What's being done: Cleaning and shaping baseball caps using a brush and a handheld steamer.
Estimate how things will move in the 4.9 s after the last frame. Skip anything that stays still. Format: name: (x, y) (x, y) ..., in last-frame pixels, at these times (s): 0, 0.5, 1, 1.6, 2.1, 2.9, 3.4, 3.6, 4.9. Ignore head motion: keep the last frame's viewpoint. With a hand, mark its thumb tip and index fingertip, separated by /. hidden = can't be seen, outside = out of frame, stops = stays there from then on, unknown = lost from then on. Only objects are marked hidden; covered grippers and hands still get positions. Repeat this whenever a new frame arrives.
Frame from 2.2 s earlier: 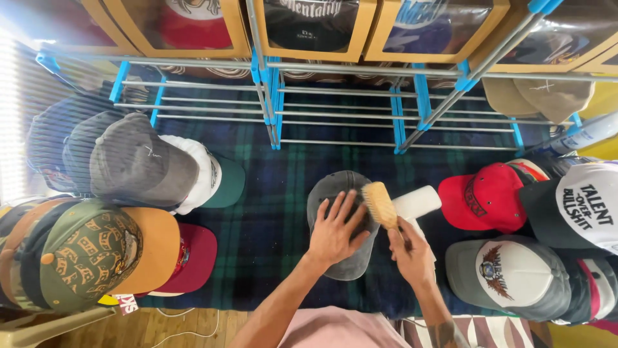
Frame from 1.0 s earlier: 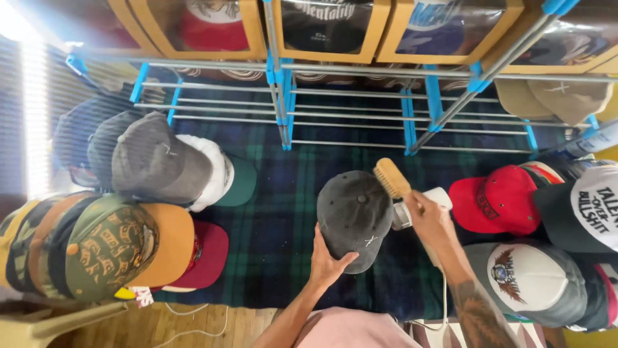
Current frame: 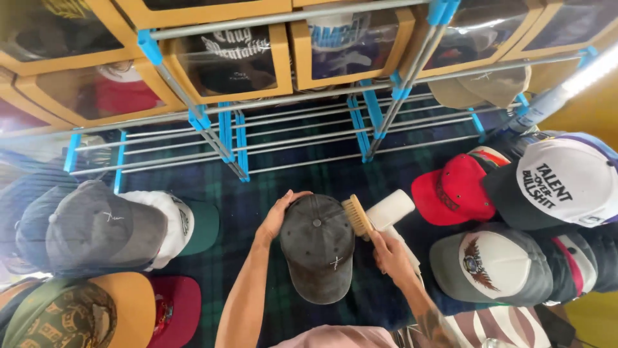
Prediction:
wooden brush: (360, 220) (319, 194) (258, 220) (269, 202) (336, 223) (296, 268) (311, 284) (336, 310) (359, 282)
left hand: (293, 189)/(313, 195) (277, 248)/(273, 235) (289, 272)/(295, 280) (295, 277)/(298, 285) (296, 276)/(299, 283) (267, 282)/(295, 279) (261, 283)/(292, 280) (282, 278)/(299, 281) (301, 275)/(301, 285)
right hand: (374, 232)/(371, 248) (336, 190)/(330, 198) (262, 208)/(276, 210) (257, 217)/(295, 194) (361, 230)/(355, 219) (314, 291)/(315, 269) (331, 300)/(327, 282) (357, 308)/(353, 297) (367, 300)/(363, 324)

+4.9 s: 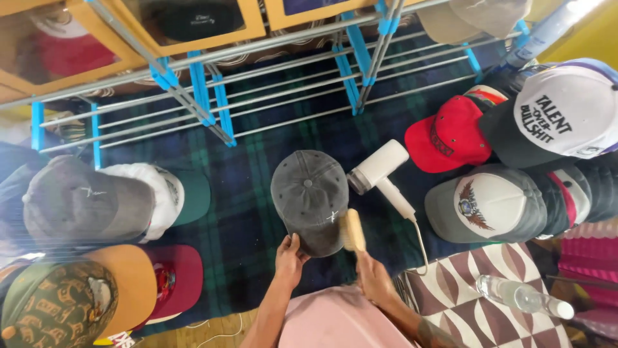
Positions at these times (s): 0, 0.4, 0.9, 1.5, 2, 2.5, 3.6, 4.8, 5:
wooden brush: (354, 235) (318, 228) (337, 258) (359, 154) (371, 171) (361, 181) (329, 146) (363, 197) (343, 197)
left hand: (296, 233)/(298, 242) (297, 235)/(301, 239) (295, 234)/(298, 240) (300, 235)/(298, 239) (283, 228)/(264, 212) (270, 162)/(292, 153) (284, 152)/(301, 152) (296, 232)/(294, 223) (296, 233)/(298, 231)
right hand: (363, 250)/(359, 273) (333, 244)/(348, 243) (353, 263)/(374, 263) (371, 170)/(388, 187) (380, 186)/(385, 206) (373, 198)/(360, 203) (346, 158)/(343, 152) (368, 223)/(369, 218) (350, 225)/(353, 210)

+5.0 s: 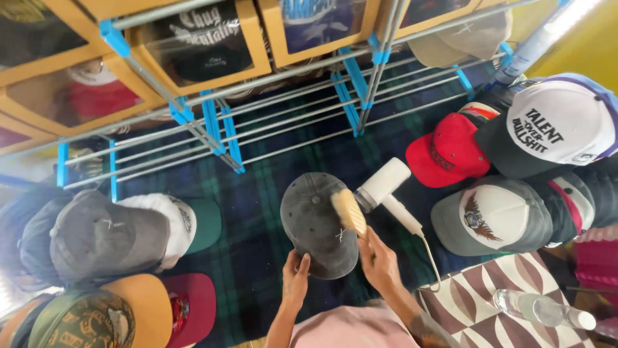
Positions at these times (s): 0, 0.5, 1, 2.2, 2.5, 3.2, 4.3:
wooden brush: (351, 216) (372, 237) (307, 236) (359, 251) (317, 240) (347, 269) (282, 164)
left hand: (307, 254)/(309, 252) (306, 255)/(308, 251) (301, 256)/(307, 256) (310, 258)/(306, 268) (301, 258)/(305, 264) (305, 263)/(314, 263) (307, 256)/(304, 268)
right hand: (360, 243)/(362, 228) (370, 259)/(370, 271) (329, 250)/(329, 233) (380, 259)/(374, 249) (341, 263)/(337, 241) (370, 277)/(371, 270) (321, 157)/(294, 151)

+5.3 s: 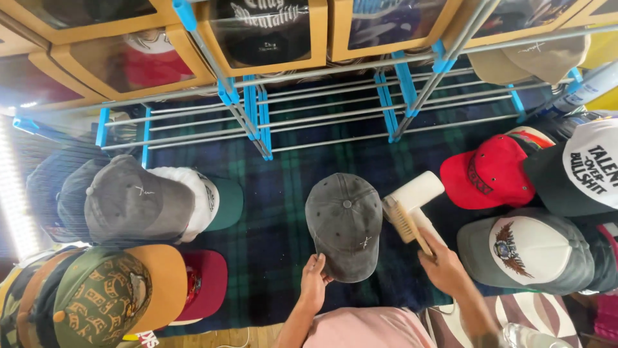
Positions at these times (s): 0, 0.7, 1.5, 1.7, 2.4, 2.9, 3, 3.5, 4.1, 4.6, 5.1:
charcoal baseball cap with white logo: (344, 225) (345, 226) (347, 230) (345, 216) (371, 235) (362, 258) (372, 252) (380, 211) (407, 211) (506, 108) (489, 87)
wooden brush: (406, 224) (375, 297) (401, 281) (408, 277) stops
left hand: (322, 254)/(323, 265) (322, 251)/(319, 260) (317, 241)/(314, 243) (314, 232)/(306, 236) (343, 249)/(340, 251) (355, 241)/(368, 219) (350, 241)/(354, 226) (347, 241)/(343, 213) (374, 231)/(355, 199) (485, 118)/(451, 104) (417, 67)/(427, 64)
right hand: (422, 254)/(418, 229) (397, 306)/(379, 293) (385, 224)/(380, 223) (389, 210)/(387, 204) (400, 212)/(398, 204) (393, 236)/(393, 223) (404, 229)/(410, 227) (431, 202)/(430, 185) (450, 209)/(449, 182) (543, 117)/(570, 88) (539, 59)/(545, 50)

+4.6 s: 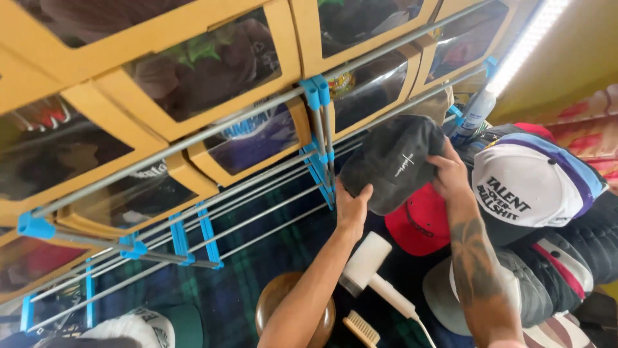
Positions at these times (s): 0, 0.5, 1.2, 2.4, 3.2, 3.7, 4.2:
charcoal baseball cap with white logo: (392, 162) (387, 135) (386, 119) stops
gray-brown baseball cap with white logo: (101, 344) (101, 344) (101, 344) (101, 344) outside outside (236, 306)
left hand: (374, 181)/(347, 172) (322, 136)/(331, 129) (378, 158)/(373, 140) outside outside outside (206, 329)/(209, 312)
right hand: (429, 157)/(439, 128) (416, 103)/(418, 94) (411, 140)/(415, 130) (312, 346)/(311, 341) (127, 343)/(145, 332) (102, 347)/(111, 335) (279, 325)/(277, 310)

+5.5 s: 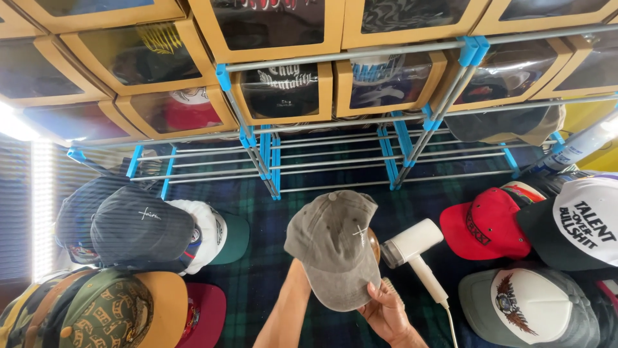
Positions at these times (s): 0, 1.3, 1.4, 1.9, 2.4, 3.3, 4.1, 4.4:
gray-brown baseball cap with white logo: (334, 246) (348, 261) (347, 261) (344, 263) stops
left hand: (320, 239)/(322, 241) (307, 228)/(322, 220) (308, 229)/(322, 221) (310, 231)/(322, 219) (305, 227)/(325, 218) (315, 221)/(332, 215) (326, 258)/(308, 234) (323, 259)/(310, 233)
right hand: (368, 281)/(367, 277) (368, 303)/(364, 306) (364, 304)/(360, 309) (378, 240)/(373, 224) (371, 220)/(359, 219) (360, 218)/(346, 217) (368, 257)/(376, 235) (374, 256)/(379, 233)

